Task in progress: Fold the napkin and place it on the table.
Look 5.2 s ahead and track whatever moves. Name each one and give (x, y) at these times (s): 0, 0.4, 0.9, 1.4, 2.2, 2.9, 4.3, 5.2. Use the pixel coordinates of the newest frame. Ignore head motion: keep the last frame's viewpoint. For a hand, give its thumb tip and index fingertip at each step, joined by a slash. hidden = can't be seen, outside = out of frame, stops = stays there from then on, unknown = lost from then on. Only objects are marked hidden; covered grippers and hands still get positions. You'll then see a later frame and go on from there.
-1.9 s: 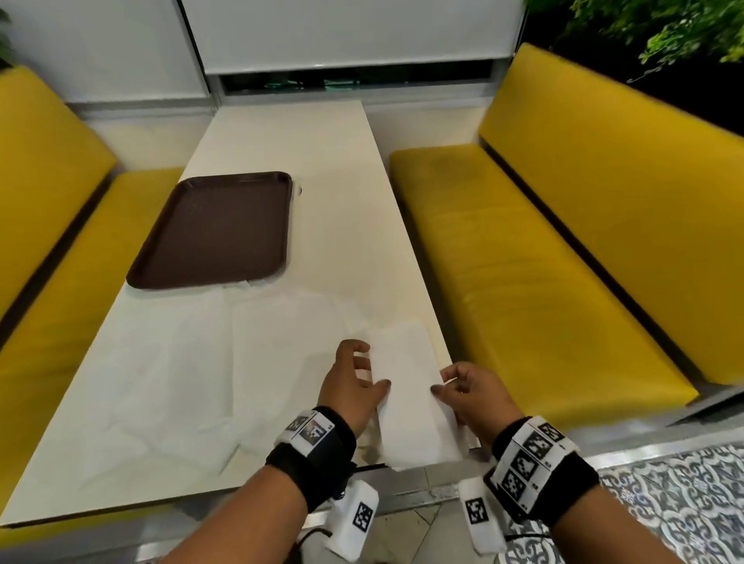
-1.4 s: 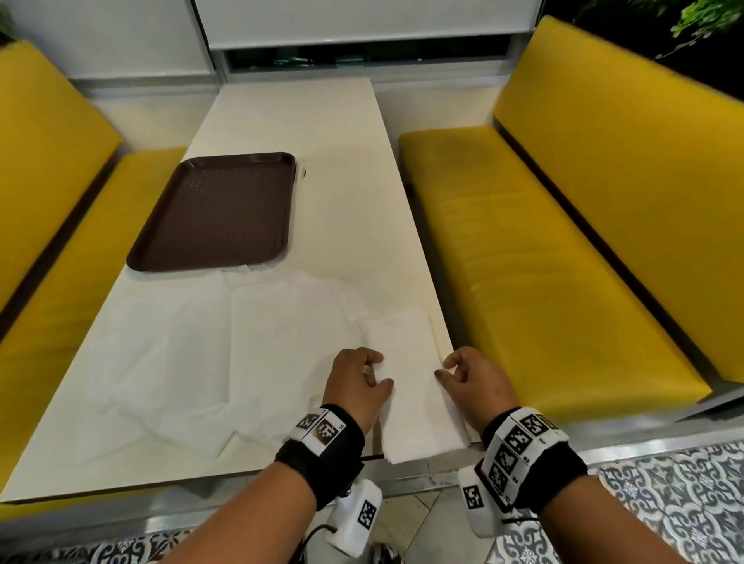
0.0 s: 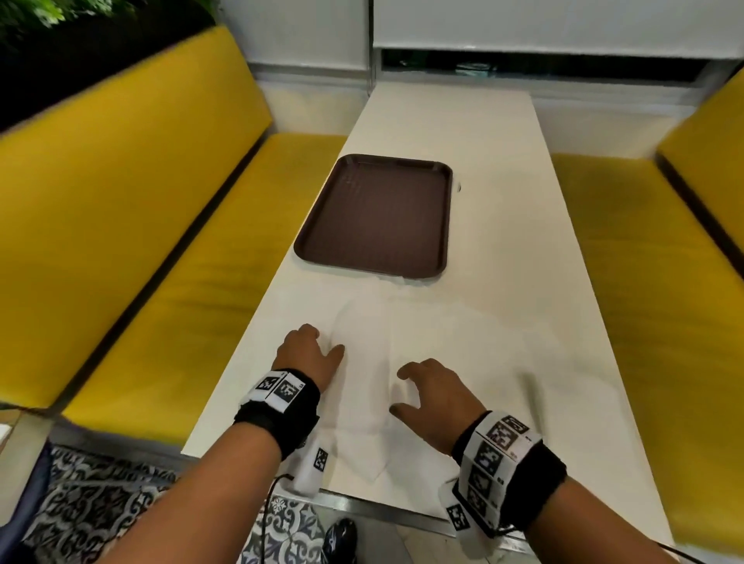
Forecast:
white paper napkin: (358, 372) (351, 365) (365, 342) (403, 294) (469, 334) (511, 376) (594, 472) (580, 450)
left hand: (342, 343)/(315, 332) (347, 340)/(327, 345) (367, 317)/(372, 313) (328, 237)/(347, 263) (385, 289)/(398, 283) (530, 352)/(560, 337) (565, 451)/(559, 429) (515, 408)/(505, 392)
right hand: (390, 399)/(397, 368) (386, 395)/(393, 361) (405, 316)/(399, 266) (458, 269)/(457, 263) (581, 293)/(559, 294) (549, 379)/(548, 338) (621, 453)/(635, 453) (593, 436)/(597, 409)

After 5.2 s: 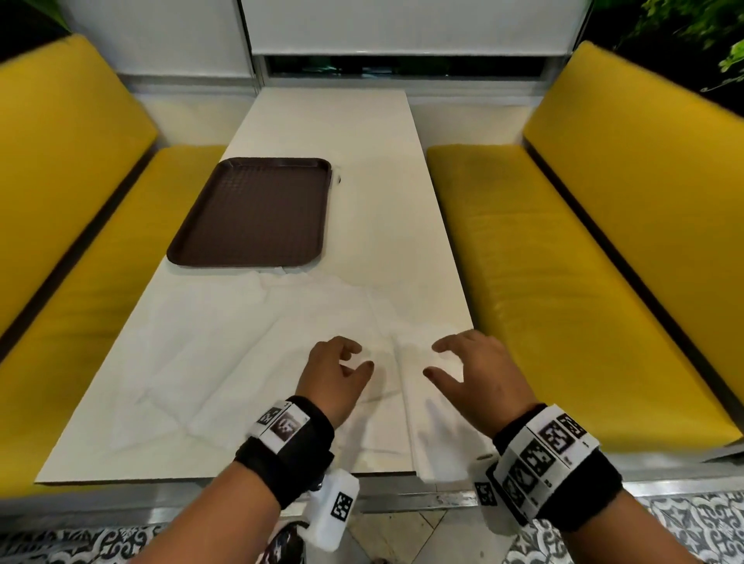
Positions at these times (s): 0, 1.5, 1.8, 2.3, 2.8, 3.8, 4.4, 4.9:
white paper napkin: (232, 366) (232, 366) (213, 300) (247, 307) (297, 310) (469, 340) (451, 404) (452, 400)
left hand: (367, 359)/(360, 348) (242, 359)/(233, 350) (216, 342)/(187, 330) (201, 317)/(181, 291) (237, 287)/(239, 282) (425, 324)/(393, 286) (416, 390)/(413, 375) (421, 387)/(414, 365)
right hand: (423, 367)/(430, 345) (252, 314)/(264, 313) (228, 279)/(242, 278) (259, 245)/(273, 247) (352, 292)/(352, 260) (482, 322)/(476, 316) (470, 397)/(485, 416) (468, 388)/(479, 389)

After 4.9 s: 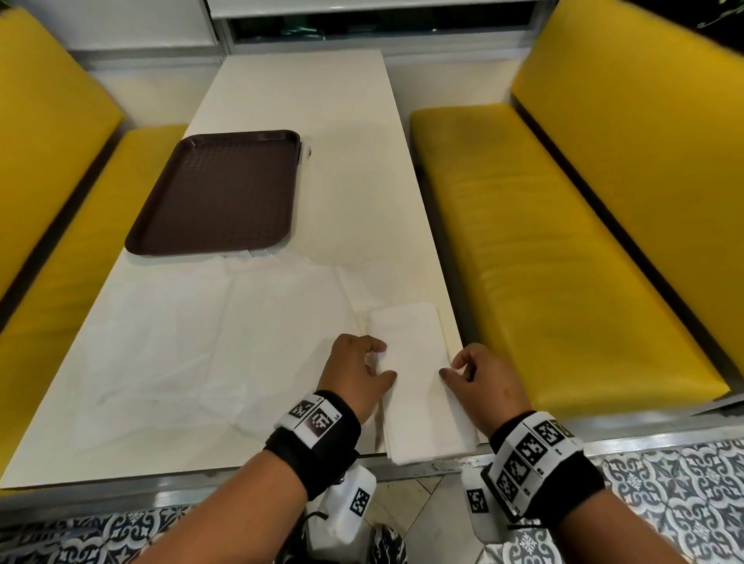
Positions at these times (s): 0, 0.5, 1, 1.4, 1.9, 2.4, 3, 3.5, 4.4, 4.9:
white paper napkin: (418, 381) (395, 352) (395, 352) (395, 352) (395, 352) hidden hidden hidden hidden hidden
white paper napkin: hidden (293, 322) (293, 322) (293, 322) (291, 305) (289, 307) (247, 281) (149, 286) (152, 280) (214, 321)
left hand: (393, 368)/(386, 345) (394, 377)/(379, 347) (301, 328)/(280, 325) (301, 334)/(282, 322) (299, 316)/(283, 320) (295, 309)/(284, 305) (244, 273)/(246, 271) (202, 250)/(212, 254) (127, 206)/(147, 275) (245, 291)/(247, 277)
right hand: (442, 366)/(453, 366) (413, 377)/(419, 354) (327, 345)/(339, 324) (324, 390)/(322, 347) (318, 357)/(318, 357) (361, 373)/(354, 347) (364, 362)/(361, 334) (291, 262)/(325, 207) (277, 240)/(246, 242) (333, 224)/(301, 217)

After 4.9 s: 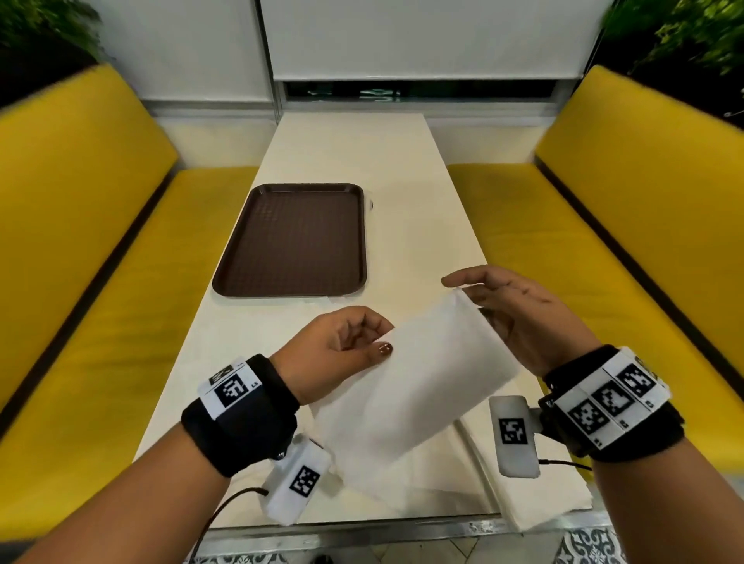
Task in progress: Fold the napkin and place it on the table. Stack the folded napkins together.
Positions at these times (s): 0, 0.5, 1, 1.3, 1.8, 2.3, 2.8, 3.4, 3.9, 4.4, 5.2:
stack of folded white napkins: (535, 471) (535, 471) (535, 471) (535, 471) (525, 444) (521, 444) (528, 434) (473, 311) (444, 231) (445, 252) (432, 267)
white paper napkin: (413, 384) (462, 340) (518, 431) (501, 434) (496, 434) (496, 433) hidden hidden hidden hidden hidden
left hand: (390, 349)/(391, 335) (433, 327)/(432, 329) (452, 418)/(454, 422) (466, 423)/(466, 430) (475, 430)/(473, 431) (478, 443)/(469, 427) (481, 420)/(465, 417) (449, 270)/(447, 262) (407, 218)/(404, 212) (407, 262)/(396, 261) (382, 261)/(386, 273)
right hand: (473, 291)/(447, 284) (487, 354)/(471, 348) (537, 399)/(528, 397) (512, 414)/(511, 417) (512, 418)/(528, 405) (504, 426)/(524, 417) (512, 407)/(519, 401) (481, 299)/(474, 300) (483, 254)/(478, 247) (475, 250)/(476, 255) (469, 256)/(469, 267)

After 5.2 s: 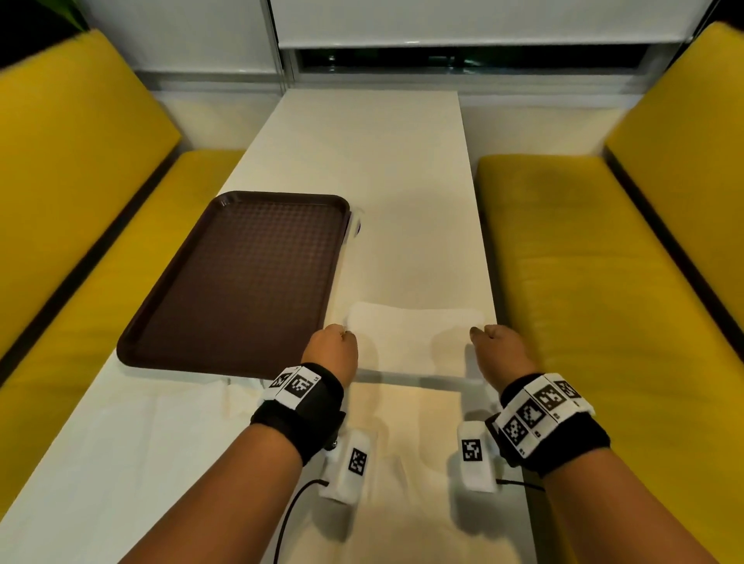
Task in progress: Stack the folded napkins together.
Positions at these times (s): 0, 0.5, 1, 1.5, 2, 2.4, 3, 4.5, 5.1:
white paper napkin: outside outside outside outside outside outside outside (413, 402) (418, 336)
left hand: (340, 331)/(345, 349) (321, 343)/(318, 363) (238, 527)/(233, 521) outside/(249, 530) outside (162, 530)/(163, 522) (258, 485)/(258, 504) (356, 348)/(360, 356) (363, 310)/(358, 306)
right hand: (473, 330)/(474, 339) (464, 352)/(485, 332) (344, 560)/(356, 524) (327, 541)/(342, 496) outside/(343, 562) outside/(382, 553) (414, 528)/(398, 504) (470, 370)/(477, 381) (465, 331)/(477, 314)

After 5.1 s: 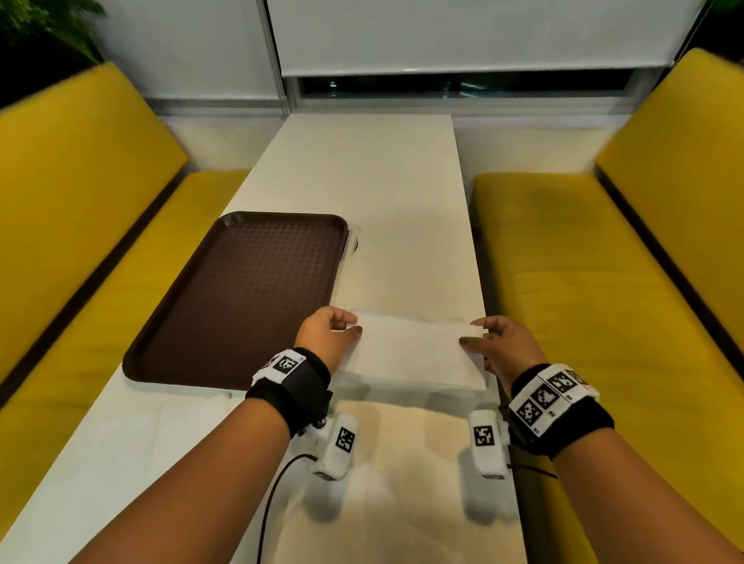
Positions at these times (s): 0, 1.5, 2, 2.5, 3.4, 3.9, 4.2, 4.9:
white paper napkin: hidden (314, 531) (314, 531) (314, 531) (280, 505) (280, 487) (313, 497) (366, 438)
left hand: (359, 325)/(353, 321) (314, 383)/(305, 375) (260, 476)/(238, 432) (253, 522)/(217, 470) (211, 492)/(211, 492) (163, 456)/(201, 470) (234, 524)/(259, 500) (307, 469)/(309, 457)
right hand: (457, 345)/(469, 328) (393, 412)/(404, 392) (300, 549)/(314, 486) (275, 502)/(294, 435) (300, 471)/(296, 464) (289, 454)/(271, 456) (276, 464)/(248, 469) (378, 404)/(381, 407)

